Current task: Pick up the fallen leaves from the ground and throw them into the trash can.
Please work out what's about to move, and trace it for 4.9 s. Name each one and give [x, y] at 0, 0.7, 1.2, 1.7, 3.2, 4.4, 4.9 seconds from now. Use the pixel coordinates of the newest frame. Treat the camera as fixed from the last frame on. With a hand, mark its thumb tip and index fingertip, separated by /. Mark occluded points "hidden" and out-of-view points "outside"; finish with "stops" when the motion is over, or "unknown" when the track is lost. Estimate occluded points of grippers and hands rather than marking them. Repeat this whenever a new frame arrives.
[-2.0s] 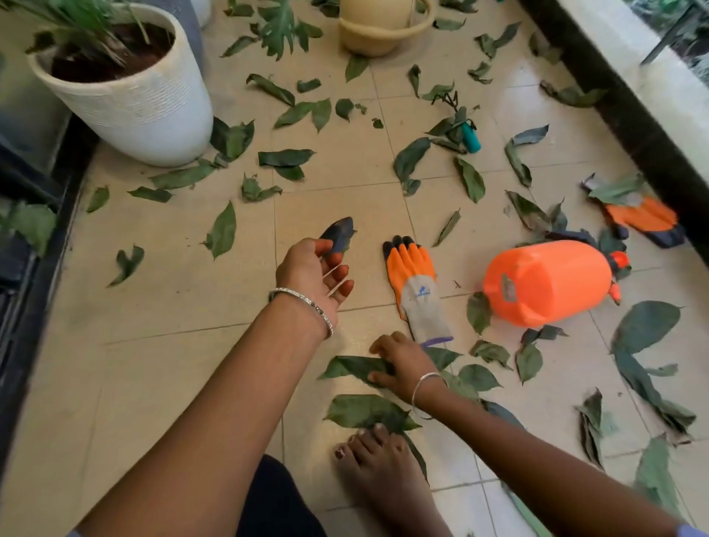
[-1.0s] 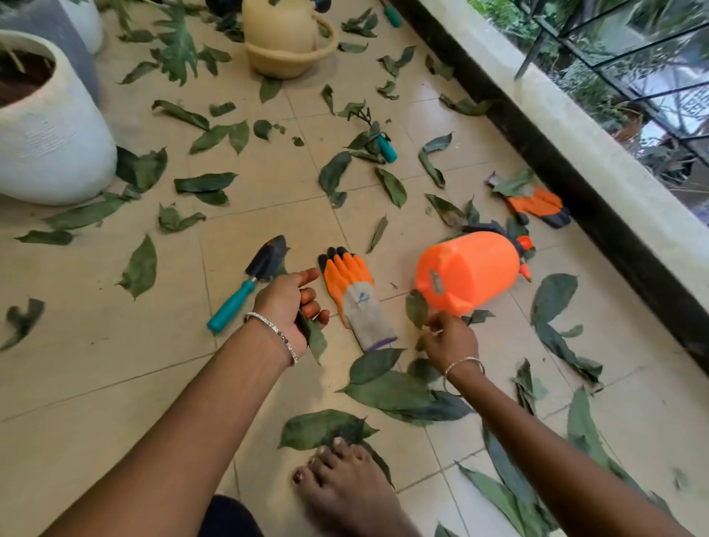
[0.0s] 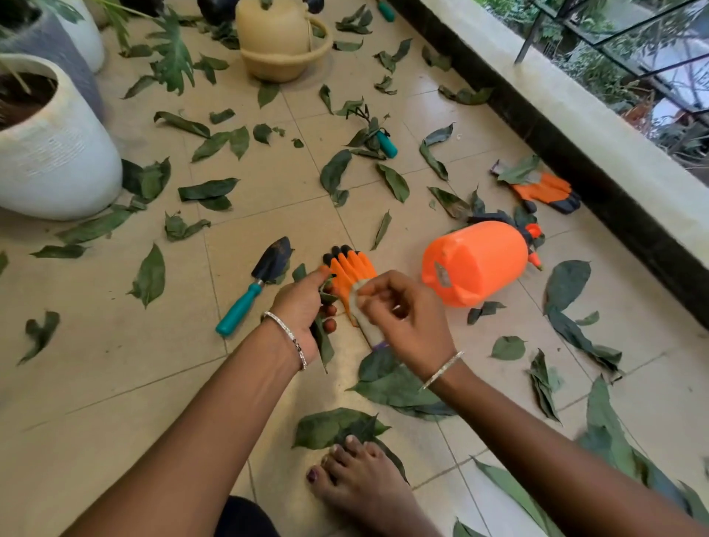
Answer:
green leaf bunch: [322, 337] [311, 338] [330, 350] [318, 339] [314, 319] outside hidden
dark oval leaf: [378, 363] [379, 366] [364, 282] [327, 313] hidden hidden hidden
broad green leaf: [397, 389] [397, 389] [397, 389] [391, 384] [335, 322] hidden hidden
large dark green leaf: [427, 409] [427, 409] [427, 409] [427, 409] [427, 409] outside hidden
left hand: [330, 265]/[336, 283] [307, 260]/[307, 282] [347, 243]/[353, 273] [312, 263]/[332, 281] [308, 261]/[323, 277] outside unknown
right hand: [363, 300]/[361, 295] [384, 366]/[387, 364] [346, 277]/[347, 274] [392, 371]/[401, 352] [402, 312]/[405, 308] [187, 318]/[138, 312] unknown

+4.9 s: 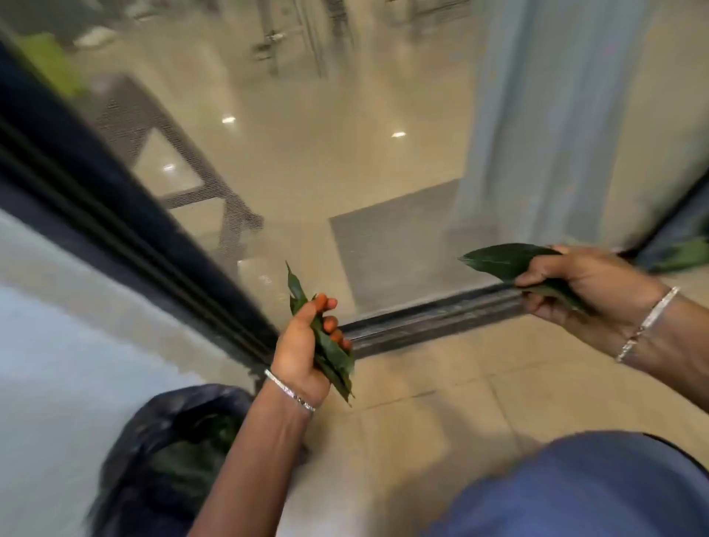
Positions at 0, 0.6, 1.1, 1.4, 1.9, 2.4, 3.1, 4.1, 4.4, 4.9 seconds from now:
green leaf bunch: [328, 350] [140, 483] hidden hidden hidden hidden hidden hidden hidden hidden
large dark green leaf: [518, 266] [176, 429] hidden hidden hidden hidden hidden hidden hidden hidden
left hand: [325, 300]/[334, 309] [114, 433]/[138, 433] [230, 339]/[231, 327] [521, 279]/[532, 263] outside outside outside outside outside outside
right hand: [516, 278]/[511, 263] [180, 434]/[189, 418] [372, 318]/[364, 311] [701, 283]/[692, 268] outside outside unknown

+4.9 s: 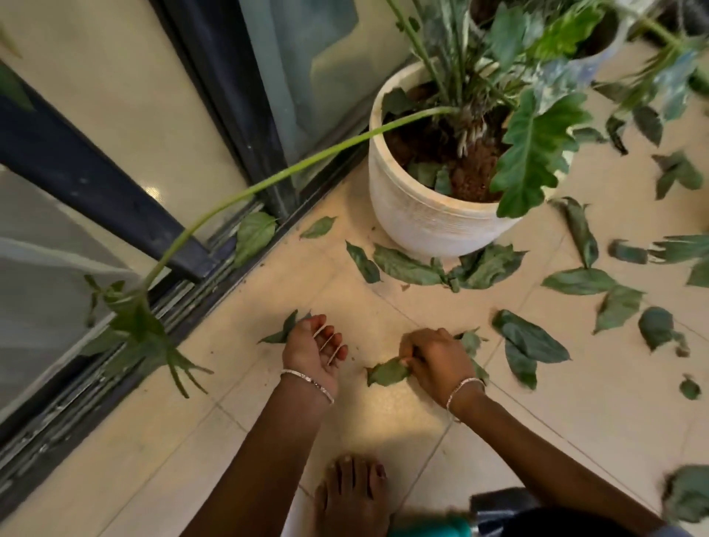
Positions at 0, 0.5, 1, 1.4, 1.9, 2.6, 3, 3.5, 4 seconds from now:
pointed green leaf, gathered into a bunch: [389, 372] [313, 364] [263, 412] [289, 396] [269, 376] [259, 386] [285, 339] [281, 339] [307, 347]
wide light green leaf: [254, 236] [254, 236] [254, 236] [254, 236] [254, 236] [254, 243] [257, 319] hidden hidden
small green leaf: [318, 227] [318, 227] [318, 227] [318, 227] [318, 227] [318, 227] [318, 227] [310, 243] [310, 318]
left hand: [319, 319]/[328, 321] [293, 325]/[316, 326] [239, 348]/[240, 375] [266, 316]/[293, 332] [240, 326]/[263, 321] [238, 322]/[260, 328] [277, 289]/[293, 310] [275, 309]/[291, 306] [310, 296]/[333, 311]
right hand: [409, 360]/[407, 361] [320, 360]/[320, 356] [310, 332]/[293, 321] [290, 345]/[287, 341] [276, 261]/[253, 217] [282, 256]/[276, 253] [292, 335]/[288, 335] [318, 251]/[308, 234] [318, 322]/[314, 320]

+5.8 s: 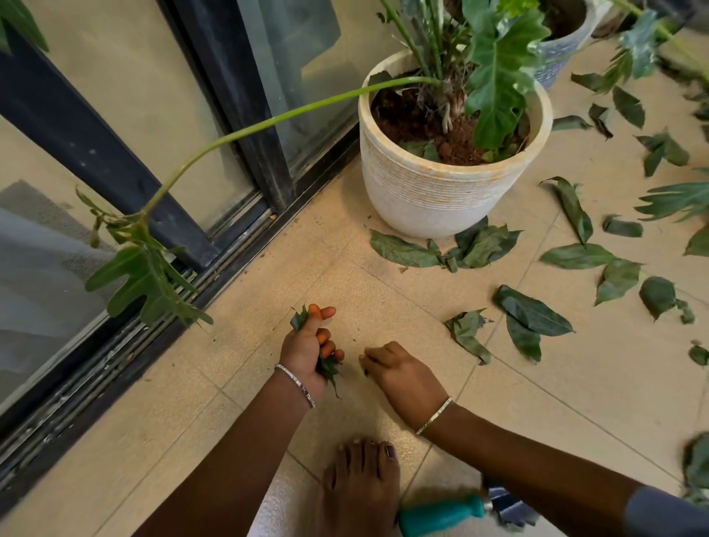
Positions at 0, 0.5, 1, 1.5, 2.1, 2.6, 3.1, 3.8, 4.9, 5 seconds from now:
pointed green leaf, gathered into a bunch: hidden [340, 351] [354, 343] [343, 338] [356, 341] [375, 342] [394, 347] [403, 348] [420, 264] [431, 249]
long green leaf, gathered into a bunch: [404, 250] [404, 250] [404, 250] [387, 261] [529, 284] [461, 351] [551, 301] [573, 324] [554, 274] [604, 249]
crumpled green leaf: [469, 332] [469, 332] [469, 332] [469, 332] [469, 332] [463, 352] hidden hidden hidden hidden
glossy dark leaf: [533, 311] [533, 311] [533, 311] [533, 311] [533, 311] [533, 311] [522, 303] [560, 340] hidden hidden
oval green leaf: [524, 339] [524, 339] [524, 339] [524, 339] [524, 339] [524, 339] [524, 339] [524, 339] [558, 219] [600, 165]
tiny leaf scrap: [364, 365] [369, 319] hidden hidden hidden hidden hidden hidden hidden hidden
right hand: [374, 377]/[366, 367] [376, 320]/[379, 309] [405, 299]/[396, 292] [402, 263]/[396, 251] [506, 283]/[522, 288] [464, 356]/[469, 342] [516, 314]/[548, 290] [570, 325]/[571, 326] [528, 256]/[509, 237] [555, 202]/[544, 200]

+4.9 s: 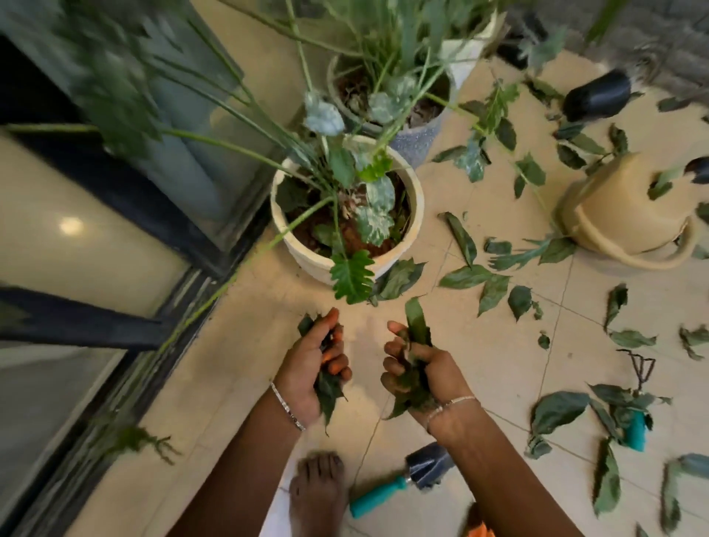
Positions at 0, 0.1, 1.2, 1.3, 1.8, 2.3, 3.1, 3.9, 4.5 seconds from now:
pointed green leaf, gathered into a bunch: [326, 376] [322, 398] hidden hidden hidden hidden hidden hidden hidden
long green leaf, gathered into a bunch: [414, 360] [420, 381] hidden hidden hidden hidden hidden hidden hidden

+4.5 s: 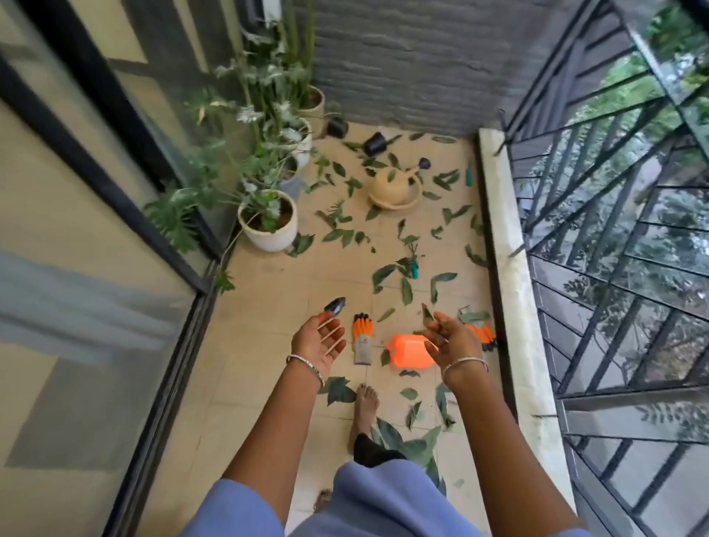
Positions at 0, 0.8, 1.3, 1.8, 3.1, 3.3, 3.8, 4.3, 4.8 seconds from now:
small folded green leaf: hidden hidden hidden hidden [331, 304] [331, 304] [325, 281] [327, 269] [330, 259]
left hand: [331, 317]/[337, 317] [336, 223]/[342, 221] [305, 188]/[313, 190] [299, 210]/[304, 214] [277, 259]/[281, 256] [285, 261]/[288, 257] [302, 262]/[306, 261] [319, 255]/[324, 257] [327, 244]/[332, 249]
right hand: [442, 324]/[433, 316] [434, 221]/[427, 220] [393, 184]/[386, 183] [355, 208]/[348, 208] [298, 288]/[295, 286] [314, 285]/[311, 284] [329, 281]/[331, 281] [342, 251]/[343, 250] [365, 243]/[362, 242]

